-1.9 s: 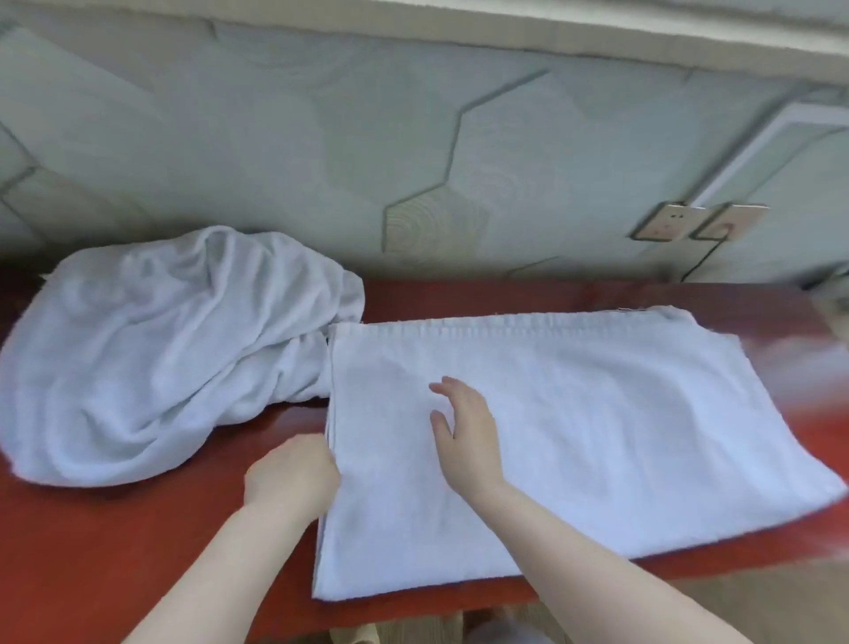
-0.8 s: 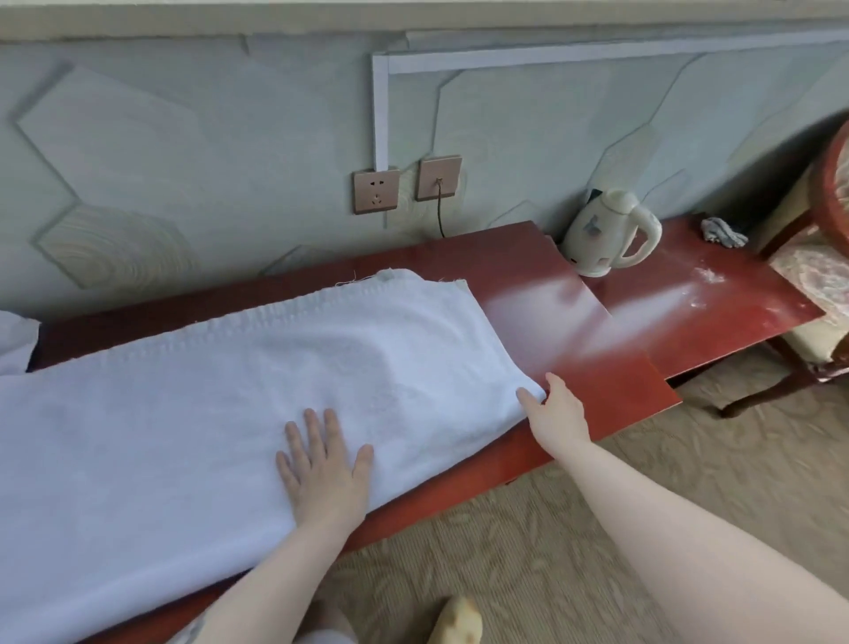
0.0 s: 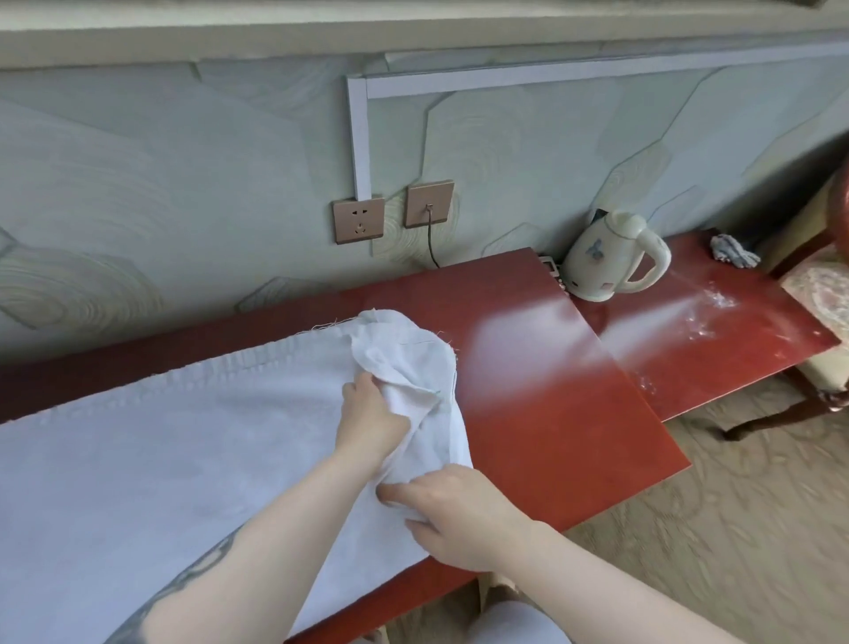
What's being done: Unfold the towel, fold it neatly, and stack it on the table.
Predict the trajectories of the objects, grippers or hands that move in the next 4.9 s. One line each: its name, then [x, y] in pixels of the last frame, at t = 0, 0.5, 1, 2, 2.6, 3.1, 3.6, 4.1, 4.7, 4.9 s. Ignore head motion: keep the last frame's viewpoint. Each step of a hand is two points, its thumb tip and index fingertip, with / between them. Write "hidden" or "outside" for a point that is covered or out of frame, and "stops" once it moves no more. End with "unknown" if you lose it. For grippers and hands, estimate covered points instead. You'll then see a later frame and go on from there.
white towel: [199, 478] [262, 487] [298, 468] [353, 431] [262, 454] [265, 439] [288, 420] [293, 397] stops
left hand: [410, 417]/[379, 385] [326, 410]/[347, 397] [400, 369]/[381, 350] [402, 330]/[417, 315] [347, 354]/[353, 353] [344, 347]/[343, 353] [342, 316]/[342, 342] [377, 280]/[388, 274] [341, 313]/[352, 298] [341, 317]/[352, 305]
right hand: [417, 509]/[384, 494] [454, 365]/[463, 355] [404, 353]/[407, 363] [428, 310]/[437, 326] [415, 304]/[363, 290] [398, 297]/[396, 294] [395, 251]/[393, 245] [378, 263]/[370, 263] [401, 290]/[386, 280] [377, 294]/[376, 296]

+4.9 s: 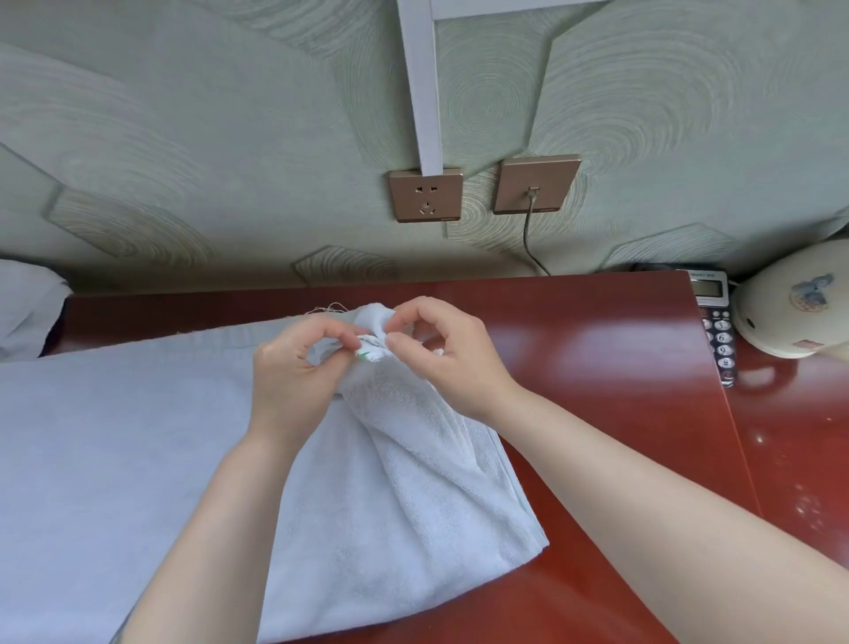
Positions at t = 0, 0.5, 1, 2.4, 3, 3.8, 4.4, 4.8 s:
white towel: [225, 471] [214, 483] [204, 487] [219, 498] [243, 516] [247, 576] [257, 605] [246, 620]
left hand: [348, 351]/[358, 346] [355, 365]/[362, 357] [353, 335]/[348, 337] [394, 343]/[393, 336] [387, 395]/[399, 394] [363, 400]/[382, 409] [260, 442]/[257, 449] [225, 491]/[221, 508]
right hand: [392, 341]/[391, 341] [381, 342]/[383, 346] [424, 323]/[422, 327] [472, 369]/[466, 356] [469, 594]/[456, 568] [498, 604]/[465, 575] [488, 584]/[455, 579] [490, 556]/[468, 564]

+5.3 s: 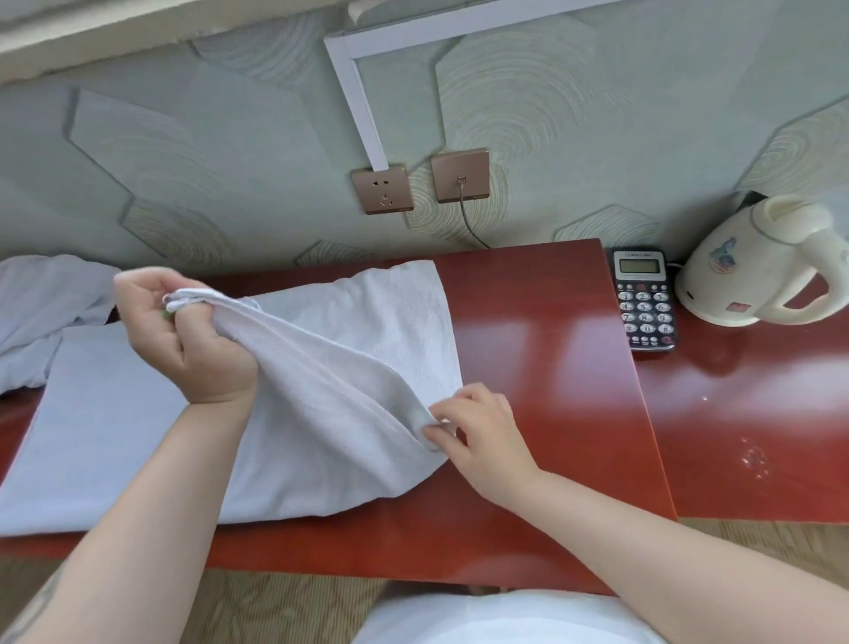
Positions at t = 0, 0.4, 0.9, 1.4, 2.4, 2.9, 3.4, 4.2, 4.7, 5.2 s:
white towel: [219, 412] [222, 416] [223, 415] [244, 392] [254, 391] [247, 400] [252, 396] [267, 398] [259, 398] [261, 392]
left hand: [199, 306]/[188, 292] [209, 280]/[201, 265] [327, 234]/[332, 230] [436, 271]/[437, 274] [433, 272]/[429, 274] [340, 305]/[333, 309] [326, 278]/[321, 281] [271, 305]/[264, 310] [250, 286]/[248, 297] [251, 281]/[247, 307]
right hand: [427, 427]/[434, 434] [416, 427]/[418, 430] [437, 477]/[439, 467] [436, 462]/[442, 455] [453, 450]/[479, 466] [452, 347]/[482, 333] [409, 281]/[415, 277] [422, 274]/[440, 271] [436, 266]/[442, 273] [436, 253]/[460, 268]

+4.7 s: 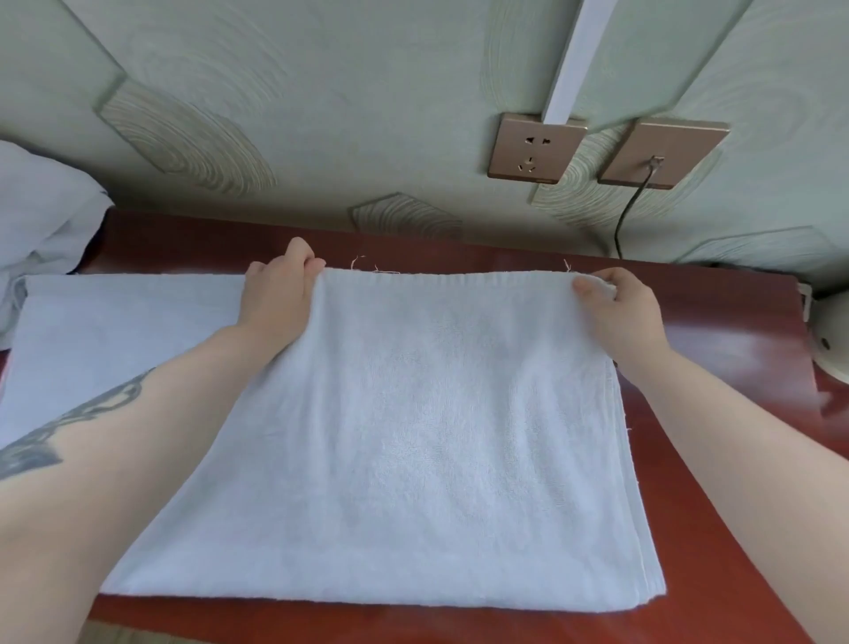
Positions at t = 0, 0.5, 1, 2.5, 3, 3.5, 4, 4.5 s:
white towel: [325, 425] [325, 415] [317, 426] [280, 424] [256, 422] [252, 443] [225, 440] [222, 413]
left hand: [309, 256]/[305, 271] [314, 250]/[298, 280] [197, 315]/[217, 282] [55, 258]/[53, 271] [20, 406]/outside outside [215, 470]/[217, 409] [369, 438]/[380, 375]
right hand: [582, 277]/[583, 286] [585, 258]/[606, 282] [586, 322]/[616, 292] [286, 375]/[288, 350] [164, 466]/[149, 440] [133, 575]/[138, 564] [251, 495]/[295, 443] [464, 502]/[521, 472]

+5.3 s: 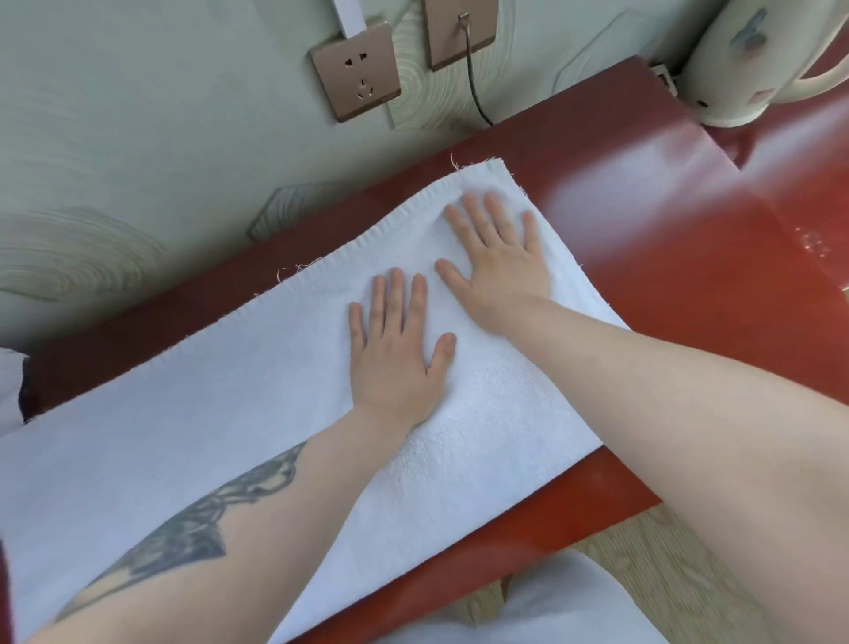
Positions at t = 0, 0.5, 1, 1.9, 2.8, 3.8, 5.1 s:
white towel: [299, 432] [294, 430] [299, 420] [306, 424] [305, 413] [323, 394] outside
left hand: [443, 332]/[412, 277] [443, 331]/[405, 274] [405, 257]/[380, 193] [423, 311]/[425, 300] [415, 248]/[420, 242] [490, 177]/[517, 185] unknown
right hand: [446, 260]/[457, 206] [432, 208]/[460, 152] [505, 216]/[486, 214] [469, 141]/[503, 157] [459, 230]/[455, 229] [607, 349]/[635, 348] unknown

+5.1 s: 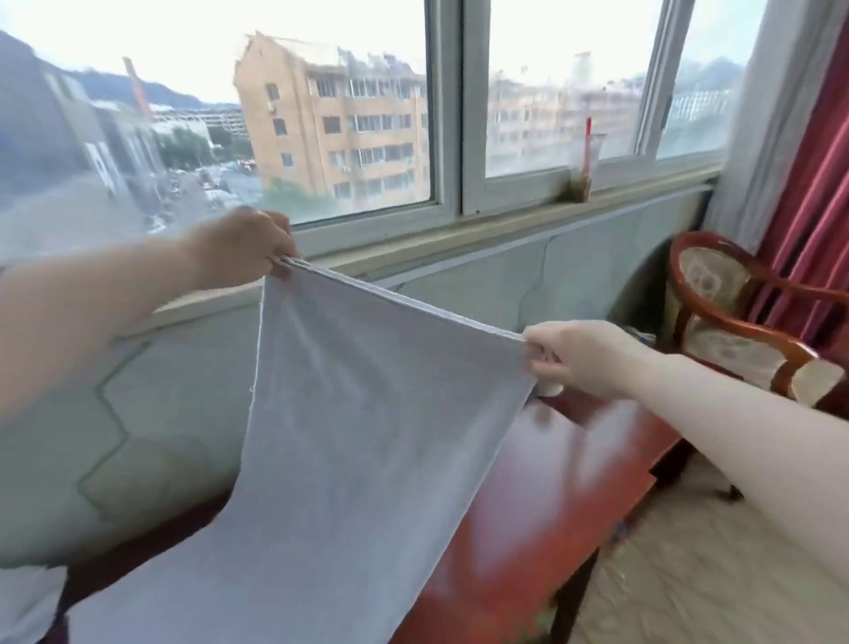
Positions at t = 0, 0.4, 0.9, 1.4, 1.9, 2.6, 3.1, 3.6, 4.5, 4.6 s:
white towel: [325, 511] [396, 428] outside hidden outside outside outside outside [582, 493] [552, 473]
left hand: [278, 272]/[288, 270] outside unknown
right hand: [531, 364]/[544, 361] outside unknown

